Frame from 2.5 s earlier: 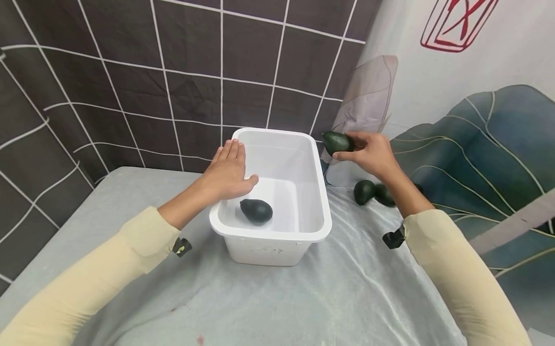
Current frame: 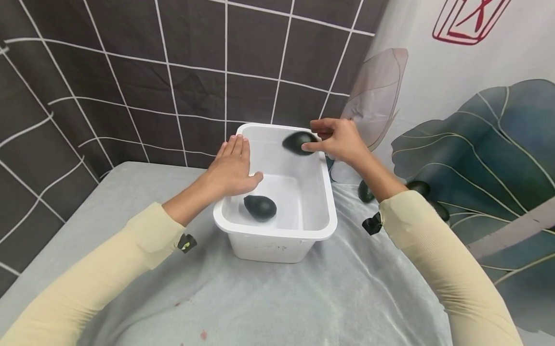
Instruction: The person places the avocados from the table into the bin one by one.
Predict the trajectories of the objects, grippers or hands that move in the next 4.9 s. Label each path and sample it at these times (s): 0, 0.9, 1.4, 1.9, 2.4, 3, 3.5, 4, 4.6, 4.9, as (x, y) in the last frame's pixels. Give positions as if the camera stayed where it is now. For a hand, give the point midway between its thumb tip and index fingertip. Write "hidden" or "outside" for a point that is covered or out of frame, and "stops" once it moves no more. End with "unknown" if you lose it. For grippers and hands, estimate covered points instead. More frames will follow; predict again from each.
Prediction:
dark green avocado: (300, 143) (269, 193) stops
right hand: (311, 135) (318, 138) (323, 140) (328, 143) (333, 145) (342, 151) (349, 159) (353, 165) (358, 169) (362, 173)

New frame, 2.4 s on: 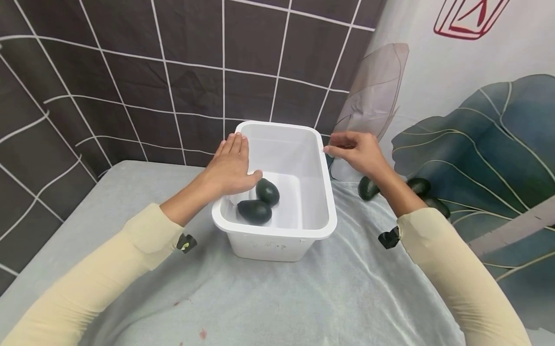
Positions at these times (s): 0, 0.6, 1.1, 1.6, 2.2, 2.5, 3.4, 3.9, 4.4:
right hand: (332, 143) (341, 149) (349, 157) (353, 163) (358, 167) (362, 171) (382, 175) (404, 183) (440, 190)

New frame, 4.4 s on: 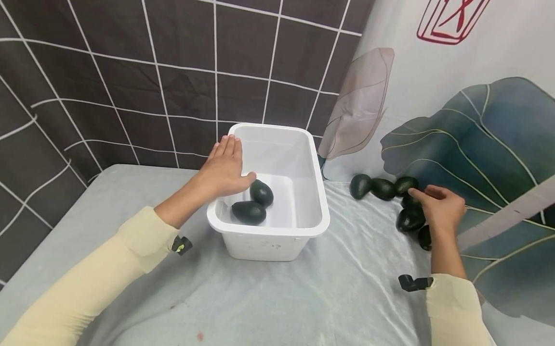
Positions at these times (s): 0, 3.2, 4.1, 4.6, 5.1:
dark green avocado: (429, 237) hidden hidden (428, 202) (418, 182)

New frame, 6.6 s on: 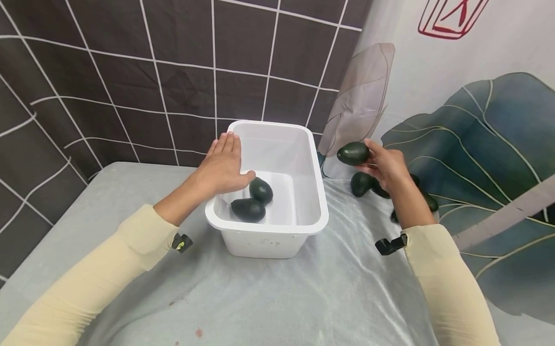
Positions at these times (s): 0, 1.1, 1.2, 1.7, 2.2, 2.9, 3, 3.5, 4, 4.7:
dark green avocado: (354, 154) (333, 139) (329, 136) (317, 131) (307, 133) (273, 179) stops
right hand: (373, 144) (350, 127) (347, 124) (333, 119) (323, 119) (328, 127) (329, 129) (336, 134) (344, 146) (359, 162)

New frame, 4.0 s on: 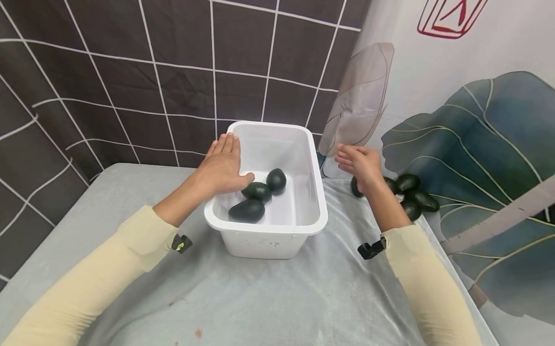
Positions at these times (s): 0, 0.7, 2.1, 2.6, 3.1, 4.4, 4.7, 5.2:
dark green avocado: (409, 209) (409, 209) (409, 209) (409, 209) (409, 209) (407, 206) (403, 201) (398, 195)
right hand: (344, 146) (359, 162) (418, 179) (423, 192) (420, 202) (416, 203) (409, 199) (405, 191)

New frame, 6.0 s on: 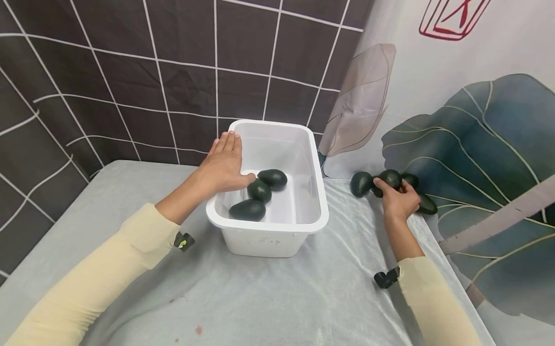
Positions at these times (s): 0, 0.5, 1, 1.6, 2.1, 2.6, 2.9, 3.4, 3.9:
dark green avocado: (389, 182) (382, 172) (376, 162) (369, 158) (365, 154) (358, 149) (353, 145) (345, 140) (340, 135)
right hand: (394, 178) (386, 166) (382, 156) (374, 152) (369, 149) (360, 144) (357, 140) (348, 134) (342, 130)

